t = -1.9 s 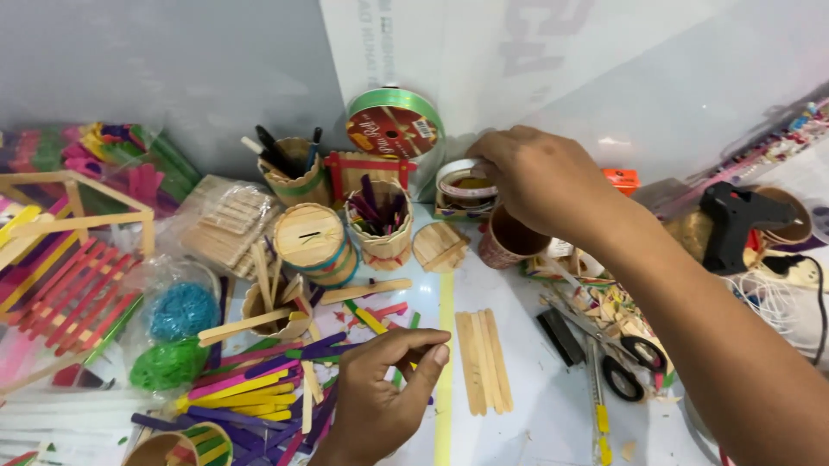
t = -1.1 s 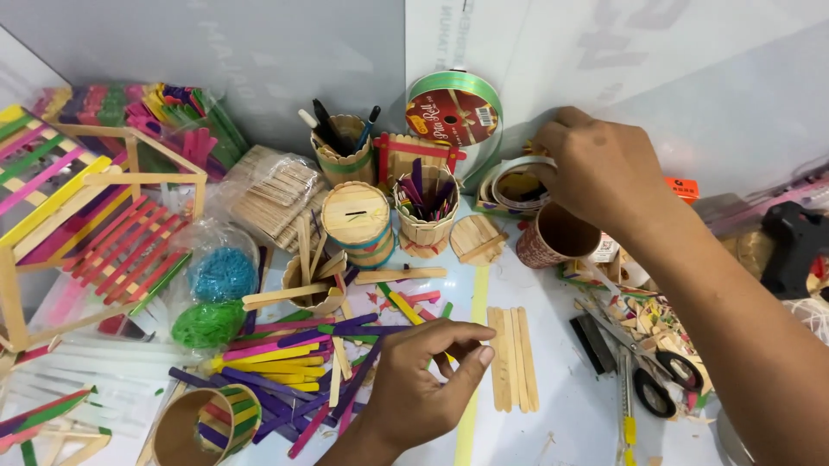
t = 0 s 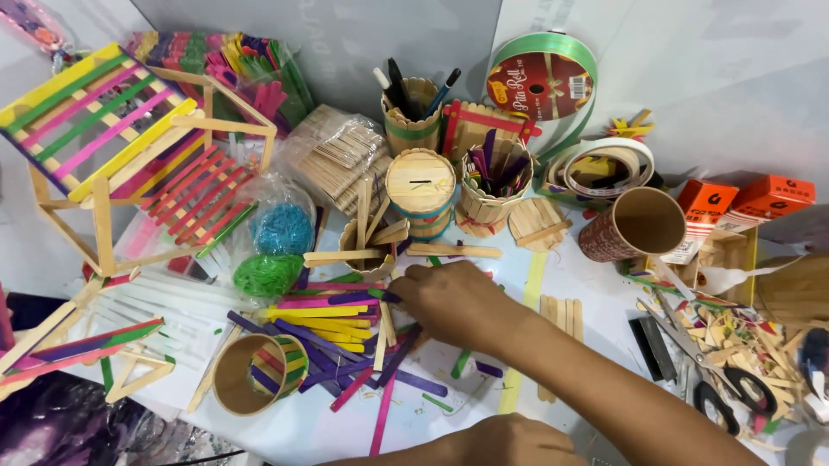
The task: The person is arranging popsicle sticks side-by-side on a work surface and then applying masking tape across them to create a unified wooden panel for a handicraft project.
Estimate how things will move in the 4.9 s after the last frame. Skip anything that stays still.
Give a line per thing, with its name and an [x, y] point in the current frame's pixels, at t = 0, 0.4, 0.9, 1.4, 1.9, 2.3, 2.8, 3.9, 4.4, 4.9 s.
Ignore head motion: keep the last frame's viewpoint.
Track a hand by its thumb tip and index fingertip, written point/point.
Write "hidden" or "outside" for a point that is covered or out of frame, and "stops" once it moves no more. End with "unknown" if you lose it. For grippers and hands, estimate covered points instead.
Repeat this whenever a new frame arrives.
short plain stick piece: [381, 347] [401, 328] [428, 302] [458, 274] [434, 283] stops
short plain stick piece: [387, 322] [387, 322] [387, 322] [387, 322] [404, 321] [406, 318] [412, 320] [461, 251] [456, 260] [456, 260]
left hand: outside outside outside outside [563, 456]/[583, 463] [577, 459]/outside outside [597, 461]/[603, 462] [591, 460]/[575, 465] [587, 451]/[544, 457]
right hand: [399, 315]/[394, 299] [386, 362]/[377, 358] [389, 337]/[389, 337] [454, 253]/[460, 254] [408, 349]/[429, 339] [419, 340]/[419, 332] [447, 335]/[444, 343] [499, 263]/[502, 270] [450, 311]/[449, 301] [414, 327]/[407, 306]

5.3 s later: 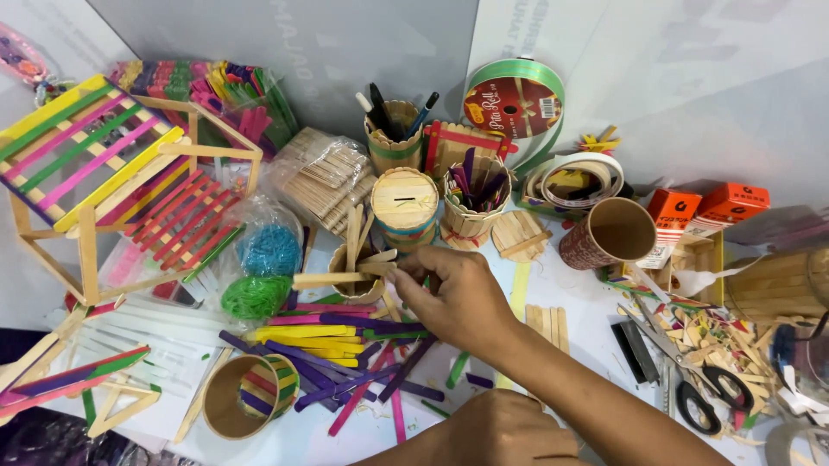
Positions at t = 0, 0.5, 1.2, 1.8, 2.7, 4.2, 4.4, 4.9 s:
plain wooden popsicle stick: [374, 268] [429, 244] [474, 299] [496, 318] [525, 336] [579, 359] stops
plain wooden popsicle stick: [378, 264] [429, 238] [488, 305] [540, 281] [586, 340] [608, 369] [605, 371] [602, 373]
row of plain popsicle sticks: [547, 331] [547, 331] [547, 331] [547, 331] [547, 331] [594, 341] [590, 340] [586, 342]
left hand: [577, 453]/[534, 461] [577, 424]/[574, 427] [496, 305]/[500, 316] [498, 305]/[497, 316] [544, 338]/[545, 342] [559, 373]/[553, 345] [564, 378]/[560, 342] [564, 382]/[559, 341]
right hand: [392, 275]/[398, 279] [482, 242]/[478, 250] [529, 321]/[523, 319] [567, 311]/[558, 315] [605, 356]/[587, 335] [585, 371]/[587, 346] stops

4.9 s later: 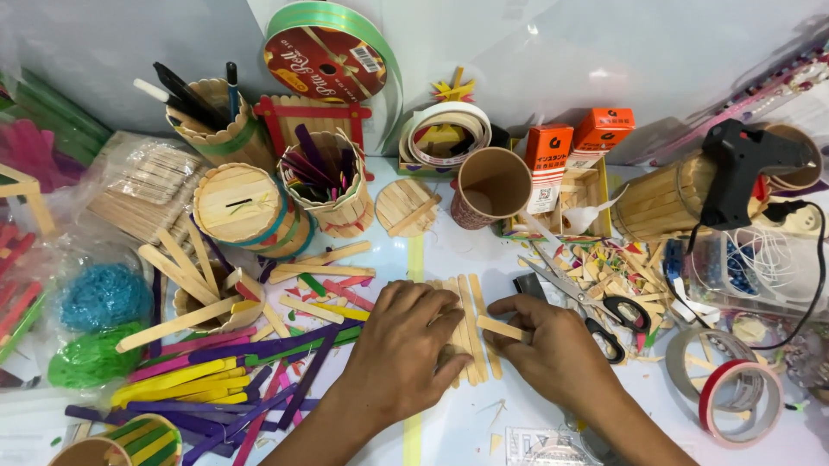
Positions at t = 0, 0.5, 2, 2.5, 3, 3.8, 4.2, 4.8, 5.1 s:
plain wooden popsicle stick: [514, 333] [508, 336] [502, 339] [498, 323] [470, 300] [531, 282] [494, 318] stops
green popsicle stick: [311, 342] [311, 342] [311, 342] [311, 342] [311, 342] hidden hidden [398, 324] [376, 329]
left hand: [471, 358]/[460, 318] [472, 358]/[460, 315] [445, 339]/[440, 303] [432, 324]/[420, 306] [453, 306]/[452, 299] [412, 285]/[417, 272] [418, 325]/[417, 308] [415, 334]/[409, 318] [392, 317]/[393, 312]
right hand: [491, 340]/[494, 312] [489, 344]/[490, 313] [495, 353]/[490, 313] [527, 307]/[509, 308] [509, 326]/[497, 305] [532, 304]/[530, 305] [502, 327]/[508, 306] [509, 336]/[492, 290] [508, 334]/[491, 292]

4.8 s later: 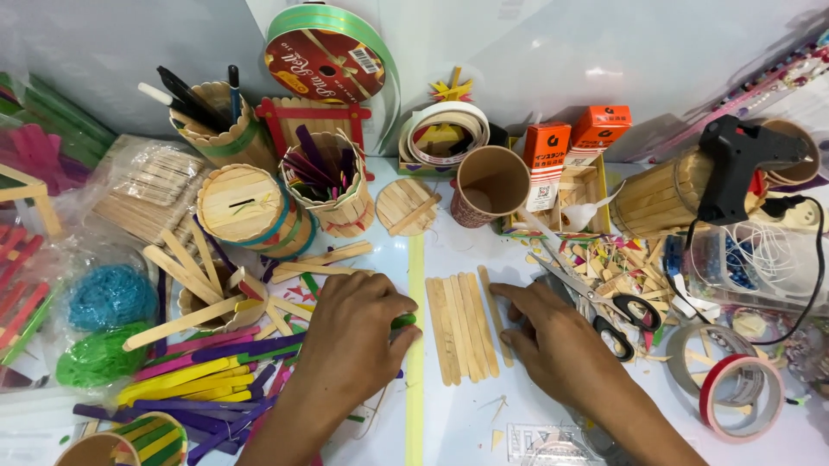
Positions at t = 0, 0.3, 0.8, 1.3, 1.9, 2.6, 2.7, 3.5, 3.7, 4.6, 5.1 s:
row of plain popsicle sticks: [457, 329] [457, 329] [460, 328] [466, 327] [468, 326] [469, 326] [469, 326] [468, 326] [469, 326] [470, 328] [430, 344]
green popsicle stick: [399, 321] [378, 326] [326, 338] stops
left hand: [417, 332]/[411, 317] [393, 316]/[395, 311] [445, 335]/[443, 302] [453, 341]/[450, 315] [465, 347]/[461, 312] [465, 345]/[462, 318] [465, 345]/[461, 319] [474, 354]/[462, 320] [473, 353]/[463, 319] [474, 353]/[462, 323] [461, 320]/[453, 292]
right hand: [510, 334]/[493, 288] [509, 332]/[492, 290] [507, 338]/[490, 293] [506, 340]/[487, 295] [492, 341]/[477, 300] [489, 341]/[470, 308] [490, 341]/[471, 307] [482, 342]/[468, 309] [483, 344]/[468, 310] [487, 346]/[470, 312] [505, 302]/[502, 267]

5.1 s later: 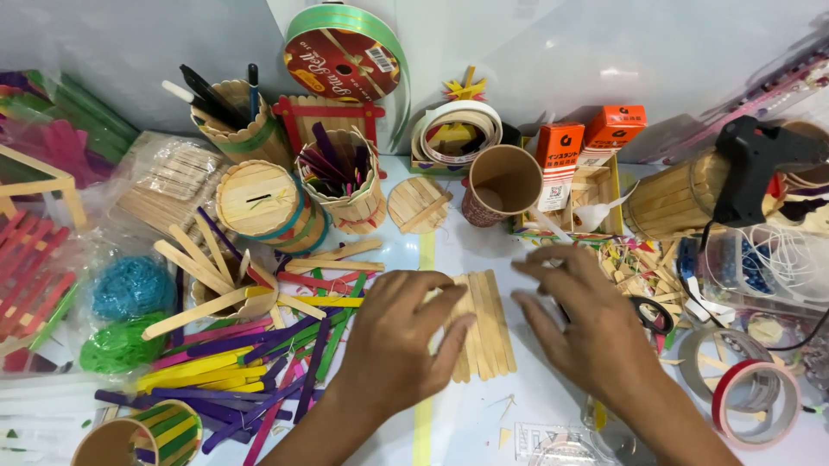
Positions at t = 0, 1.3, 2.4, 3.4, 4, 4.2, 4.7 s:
red printed paper cup: [501, 185] [497, 287] [531, 186] [467, 185] [462, 179] [477, 180] [484, 183]
left hand: [471, 318]/[463, 290] [469, 330]/[451, 241] [361, 285]/[362, 225] [209, 285]/[238, 240] [463, 363]/[476, 351] [471, 369]/[488, 352] [473, 363]/[495, 346]
right hand: [515, 300]/[512, 266] [507, 341]/[535, 259] [522, 257]/[550, 181] [471, 246]/[525, 155] [469, 229]/[461, 149] [469, 213]/[484, 190] [427, 200]/[423, 169]

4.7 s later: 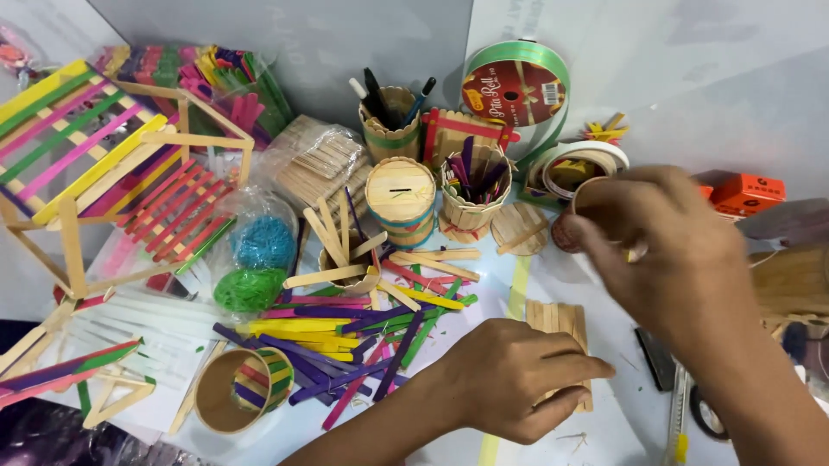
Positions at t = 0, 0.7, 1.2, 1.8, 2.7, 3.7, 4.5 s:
plain wooden popsicle stick: hidden hidden [298, 260] [609, 193] [628, 319] [623, 346] [614, 394]
left hand: [578, 383]/[606, 372] [542, 380]/[546, 366] [539, 370]/[536, 360] [511, 276]/[524, 269] [594, 369]/[571, 389] [577, 338]/[558, 342] [569, 343]/[555, 340]
right hand: [568, 222]/[574, 195] [322, 281]/[318, 275] [316, 270]/[314, 264] [596, 164]/[601, 181] [705, 241]/[672, 255] [616, 357]/[627, 329] [613, 373]/[592, 331]

